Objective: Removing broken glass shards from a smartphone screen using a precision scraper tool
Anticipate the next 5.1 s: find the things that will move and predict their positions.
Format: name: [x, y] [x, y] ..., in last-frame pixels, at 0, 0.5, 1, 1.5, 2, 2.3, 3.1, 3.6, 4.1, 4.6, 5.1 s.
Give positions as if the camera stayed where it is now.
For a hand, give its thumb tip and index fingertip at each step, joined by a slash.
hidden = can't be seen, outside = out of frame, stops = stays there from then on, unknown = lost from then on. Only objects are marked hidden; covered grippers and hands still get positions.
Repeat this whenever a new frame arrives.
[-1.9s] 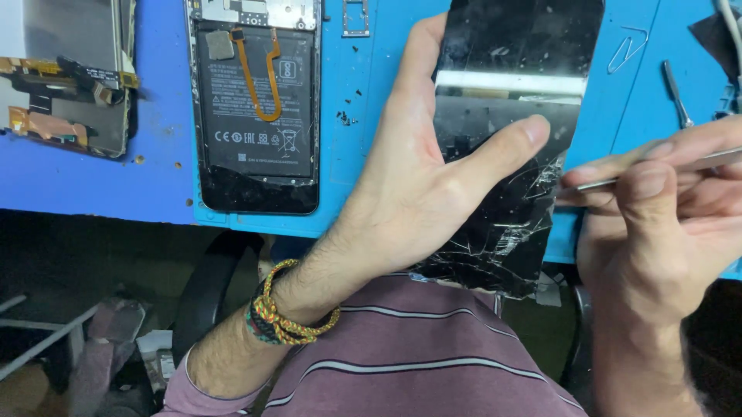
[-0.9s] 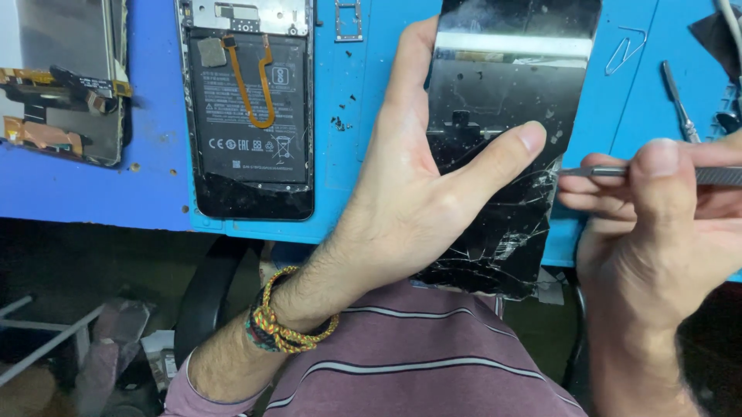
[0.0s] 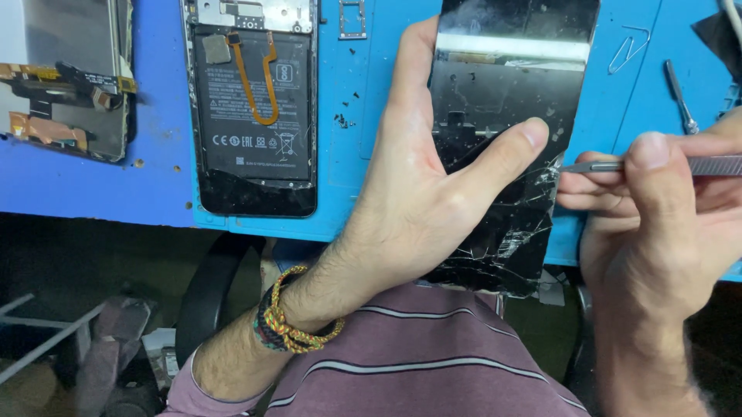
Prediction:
black smartphone with cracked screen: [501, 134] [505, 135] [504, 139] [499, 136] [502, 133] [503, 134] [504, 128] [503, 125] [501, 117] [496, 121] [495, 127]
left hand: [537, 125]/[488, 33] [540, 124]/[489, 33] [539, 125]/[494, 32] [535, 123]/[489, 25] [536, 123]/[487, 29] [538, 123]/[490, 28] [540, 122]/[490, 32] [534, 122]/[486, 26] [531, 115]/[480, 20] [527, 113]/[474, 19] [525, 112]/[476, 33]
right hand: [646, 137]/[660, 139] [655, 138]/[673, 143] [642, 140]/[660, 144] [656, 149]/[669, 150] [672, 144]/[669, 152] [653, 136]/[657, 145] [652, 132]/[652, 146] [649, 131]/[655, 144] [654, 130]/[665, 142] [651, 131]/[672, 141] [646, 139]/[667, 143]

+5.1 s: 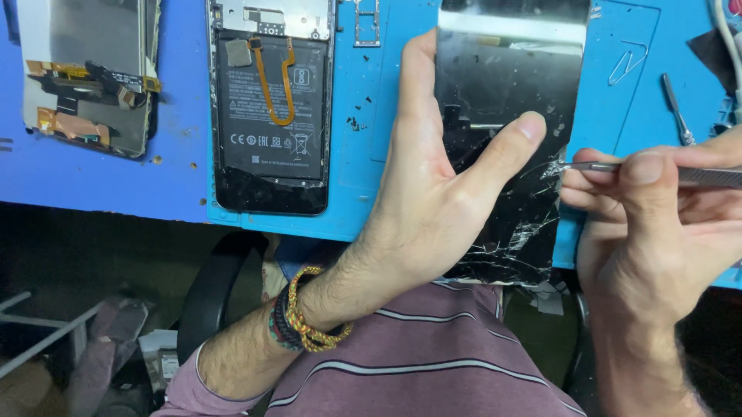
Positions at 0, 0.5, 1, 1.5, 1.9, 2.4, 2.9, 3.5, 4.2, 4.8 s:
black smartphone with cracked screen: [503, 130] [504, 132] [511, 128] [511, 119] [508, 124] [507, 125] [514, 118] [513, 113] [509, 123] [509, 122]
right hand: [644, 146]/[664, 150] [663, 150]/[653, 159] [650, 143]/[670, 153] [652, 140]/[670, 151] [653, 144]/[666, 154] [663, 142]/[665, 156] [662, 135]/[668, 144] [659, 134]/[665, 148] [650, 144]/[669, 152] [665, 136]/[669, 144]

